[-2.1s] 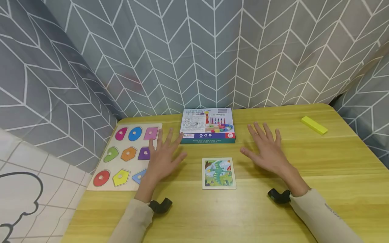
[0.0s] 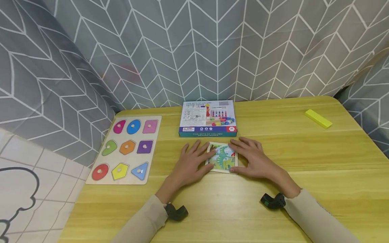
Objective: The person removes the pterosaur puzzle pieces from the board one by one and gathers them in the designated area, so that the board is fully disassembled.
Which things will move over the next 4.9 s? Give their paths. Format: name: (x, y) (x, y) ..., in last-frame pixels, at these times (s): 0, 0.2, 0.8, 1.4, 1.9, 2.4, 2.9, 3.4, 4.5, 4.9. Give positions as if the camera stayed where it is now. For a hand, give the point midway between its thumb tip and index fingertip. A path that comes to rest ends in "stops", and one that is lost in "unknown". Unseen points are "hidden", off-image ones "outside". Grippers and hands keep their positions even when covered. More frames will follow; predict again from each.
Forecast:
dark green and brown corner puzzle piece: (215, 148) (215, 147) (217, 146) (221, 146) (224, 148) (227, 150) (229, 151) stops
light blue and teal puzzle piece: (222, 148) (223, 148) (225, 150) (229, 153) (230, 154) (232, 155) stops

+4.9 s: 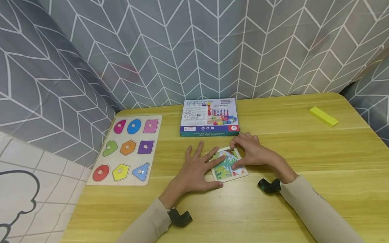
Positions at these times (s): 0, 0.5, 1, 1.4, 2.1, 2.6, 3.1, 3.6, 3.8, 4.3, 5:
dark green and brown corner puzzle piece: (232, 151) (232, 151) (223, 148) (220, 149) stops
light blue and teal puzzle piece: (235, 157) (235, 157) (230, 152) (228, 150) stops
right hand: (231, 160) (230, 158) (229, 150) (229, 147) (221, 149) (218, 150) stops

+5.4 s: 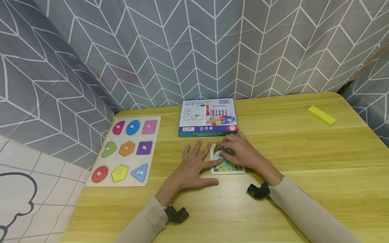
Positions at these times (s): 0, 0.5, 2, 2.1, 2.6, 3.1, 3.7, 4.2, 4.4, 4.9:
dark green and brown corner puzzle piece: (219, 149) (221, 148) (250, 131) (251, 131) (252, 129) (251, 126) stops
right hand: (216, 150) (219, 147) (251, 130) (251, 129) (250, 129) (251, 126) stops

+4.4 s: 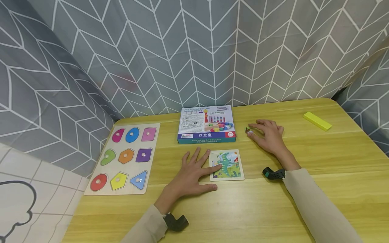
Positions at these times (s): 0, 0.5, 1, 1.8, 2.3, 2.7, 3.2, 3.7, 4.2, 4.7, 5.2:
right hand: (249, 130) (248, 130) (248, 130) (241, 128) (246, 126) (247, 126) (246, 125) (239, 136) (219, 159) stops

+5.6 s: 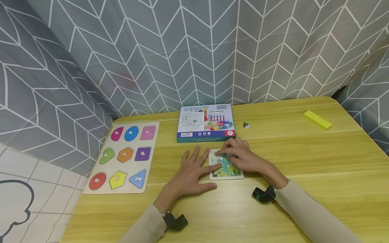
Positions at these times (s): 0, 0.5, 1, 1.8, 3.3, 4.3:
light blue and teal puzzle piece: (224, 156) (224, 156) (224, 155) (225, 155) (253, 132) (261, 126)
right hand: (220, 157) (222, 156) (221, 155) (220, 156) (251, 132) (260, 125)

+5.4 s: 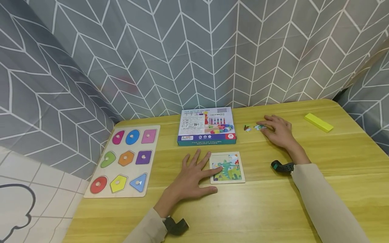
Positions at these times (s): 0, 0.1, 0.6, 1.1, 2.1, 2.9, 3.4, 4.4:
right hand: (259, 127) (259, 126) (260, 125) (260, 127) (229, 162) (228, 165) stops

